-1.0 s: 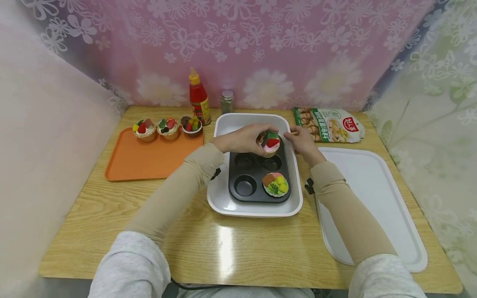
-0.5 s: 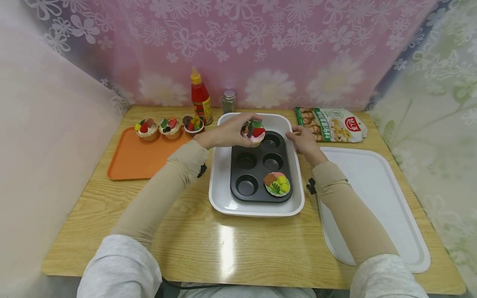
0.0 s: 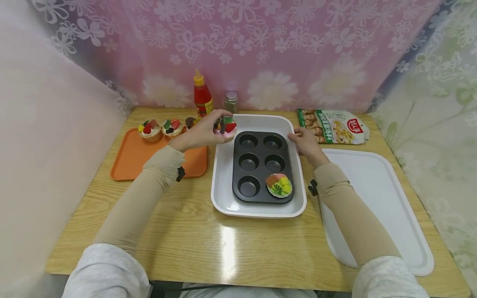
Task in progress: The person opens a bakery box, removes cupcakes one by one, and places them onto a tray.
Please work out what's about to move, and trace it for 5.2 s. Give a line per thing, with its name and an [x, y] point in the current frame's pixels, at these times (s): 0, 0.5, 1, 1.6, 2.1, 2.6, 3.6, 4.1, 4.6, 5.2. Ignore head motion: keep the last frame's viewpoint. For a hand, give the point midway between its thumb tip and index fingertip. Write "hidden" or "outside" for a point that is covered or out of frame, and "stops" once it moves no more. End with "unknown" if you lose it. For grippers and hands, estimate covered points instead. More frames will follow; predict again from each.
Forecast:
pink frosted strawberry cupcake: [227, 128] [196, 133] [171, 145] [155, 146] stops
left hand: [236, 128] [207, 132] [181, 142] [167, 145] [167, 142] [186, 122] [266, 134] [283, 151] [287, 169] [291, 185]

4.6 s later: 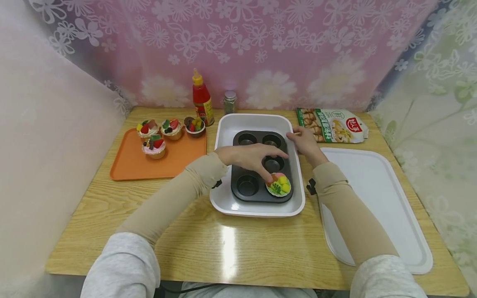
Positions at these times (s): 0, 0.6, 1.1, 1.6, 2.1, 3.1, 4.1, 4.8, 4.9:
cupcake with yellow and green topping: [278, 185] [279, 184] [279, 185] [279, 184] [280, 177] [257, 151] [208, 135] [188, 140] [187, 141]
left hand: [286, 168] [290, 184] [287, 188] [288, 186] [289, 180] [265, 153] [217, 136] [199, 141] [198, 142]

